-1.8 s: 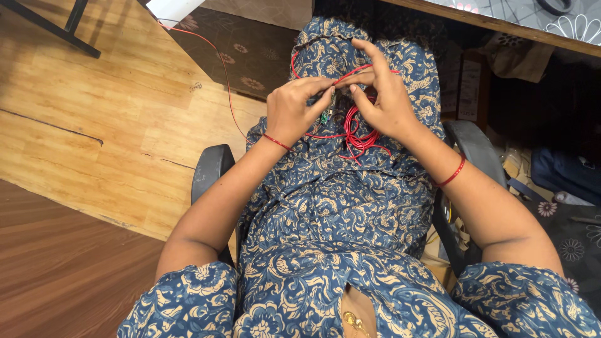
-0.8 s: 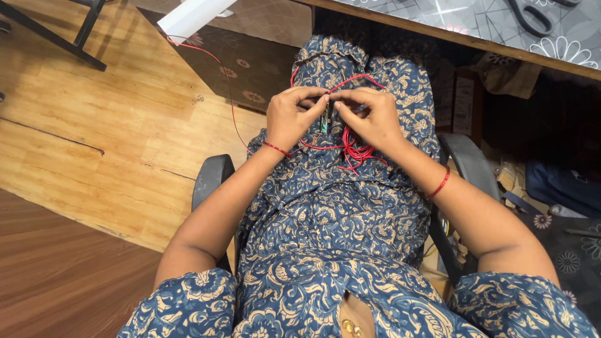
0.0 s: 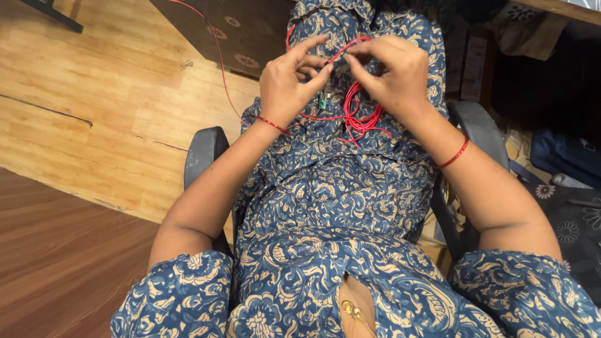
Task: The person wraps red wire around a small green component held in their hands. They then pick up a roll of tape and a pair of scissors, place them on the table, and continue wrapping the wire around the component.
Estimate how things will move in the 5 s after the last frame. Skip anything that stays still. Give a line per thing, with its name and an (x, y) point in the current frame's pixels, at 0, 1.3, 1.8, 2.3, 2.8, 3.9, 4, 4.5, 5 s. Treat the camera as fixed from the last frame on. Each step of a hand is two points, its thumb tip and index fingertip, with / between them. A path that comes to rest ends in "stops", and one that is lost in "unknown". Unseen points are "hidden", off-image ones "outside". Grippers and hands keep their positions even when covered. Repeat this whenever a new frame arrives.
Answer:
small green circuit board: (324, 96) (334, 93) (332, 82) (331, 81) (332, 79) (333, 79) (331, 79) (329, 83) (329, 88)
red wire: (353, 42) (315, 70) (310, 63) (299, 58) (303, 63) (365, 19) (363, 28) stops
left hand: (329, 68)/(325, 37) (336, 66)/(331, 61) (331, 58)/(322, 58) (328, 49)/(315, 59) (324, 47)/(318, 44) (325, 52)/(327, 43) (326, 54)/(328, 44) (321, 53)/(323, 50) (329, 66)/(325, 58)
right hand: (347, 56)/(350, 47) (357, 51)/(356, 49) (341, 62)/(340, 53) (339, 60)/(339, 51) (335, 59)/(337, 51) (339, 54)/(342, 48) (342, 52)/(342, 48) (341, 48)/(343, 53) (340, 50)/(341, 56)

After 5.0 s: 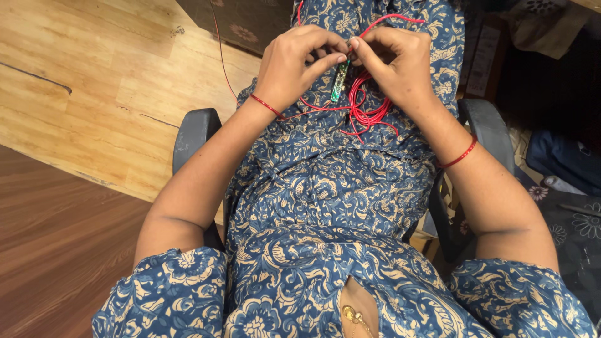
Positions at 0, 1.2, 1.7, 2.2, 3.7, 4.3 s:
red wire: (386, 17) (386, 16) (388, 15) (385, 17) (385, 30) (384, 26)
left hand: (343, 57)/(340, 48) (349, 58)/(335, 54) (350, 56)/(344, 53) (356, 69)/(348, 58) (347, 69)/(344, 61) (335, 65)/(343, 57)
right hand: (356, 39)/(356, 46) (361, 37)/(360, 52) (362, 33)/(363, 50) (362, 38)/(362, 52) (355, 64)/(358, 57) (353, 61)/(360, 53)

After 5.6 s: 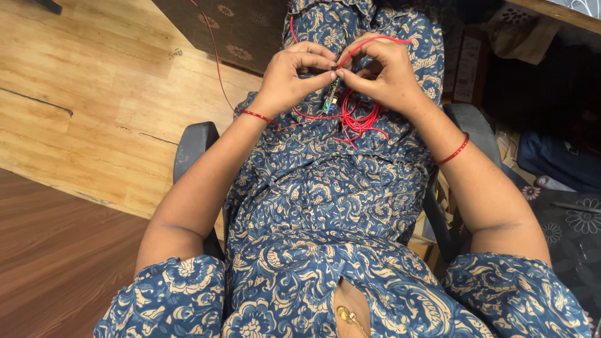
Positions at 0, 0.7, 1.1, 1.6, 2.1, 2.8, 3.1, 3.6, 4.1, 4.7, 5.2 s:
small green circuit board: (332, 96) (328, 88) (330, 93) (327, 97) (322, 111) (323, 119) (322, 118) (323, 113) (326, 113) (330, 109) (335, 110)
red wire: (372, 38) (370, 36) (370, 46) (366, 54) (362, 60) (355, 65) (365, 61) (376, 60) (364, 94) (343, 82) (380, 68)
left hand: (332, 76)/(333, 65) (324, 60)/(330, 60) (324, 60)/(335, 61) (328, 79)/(333, 72) (325, 94)/(329, 83) (328, 107)/(329, 96) (332, 100)/(328, 92) (337, 88)/(334, 86) (341, 86)/(338, 80) (342, 88)/(337, 80) (340, 89)/(332, 83)
right hand: (342, 73)/(344, 63) (339, 63)/(341, 56) (341, 73)/(341, 66) (340, 80)/(339, 73) (340, 89)/(337, 81) (340, 93)/(339, 86) (340, 92)/(344, 85) (343, 85)/(345, 77) (343, 81)/(344, 55) (346, 82)/(342, 65) (346, 84)/(344, 71)

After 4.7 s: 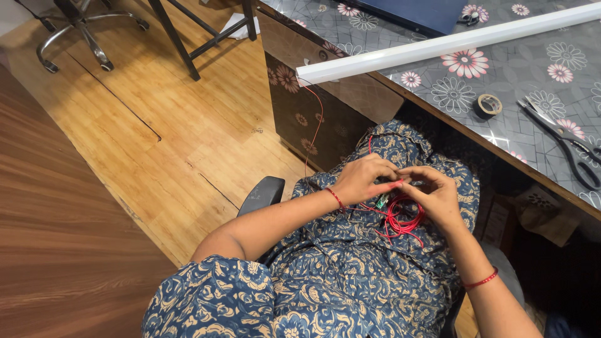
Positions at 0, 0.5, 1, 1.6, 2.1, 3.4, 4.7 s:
red wire: (398, 184) (429, 183) (422, 184) (425, 181) (424, 175) (424, 175) (398, 150)
left hand: (397, 187)/(394, 181) (395, 188)/(389, 182) (392, 190)/(390, 183) (393, 188)/(386, 180) (392, 184)/(391, 177) (396, 184)/(389, 179) (398, 181)/(394, 165)
right hand: (401, 185)/(401, 173) (400, 186)/(402, 177) (398, 186)/(397, 177) (395, 185)/(399, 177) (400, 181)/(401, 168) (412, 177)/(409, 168) (407, 181)/(404, 173)

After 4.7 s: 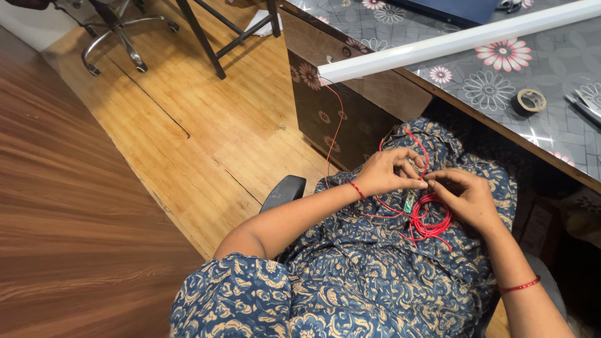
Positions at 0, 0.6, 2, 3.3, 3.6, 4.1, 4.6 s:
small green circuit board: (410, 201) (410, 206) (414, 199) (433, 195) stops
red wire: (424, 151) (448, 173) (406, 201) (450, 154) (433, 156) (396, 153) (443, 157)
left hand: (423, 185)/(419, 167) (419, 190)/(425, 168) (410, 189)/(429, 158) (422, 191)/(426, 184) stops
right hand: (433, 185)/(430, 176) (425, 193)/(422, 186) (424, 197)/(424, 181) (431, 201)/(443, 181) (429, 203)/(439, 182) (429, 204)/(436, 186) (429, 203)/(437, 187)

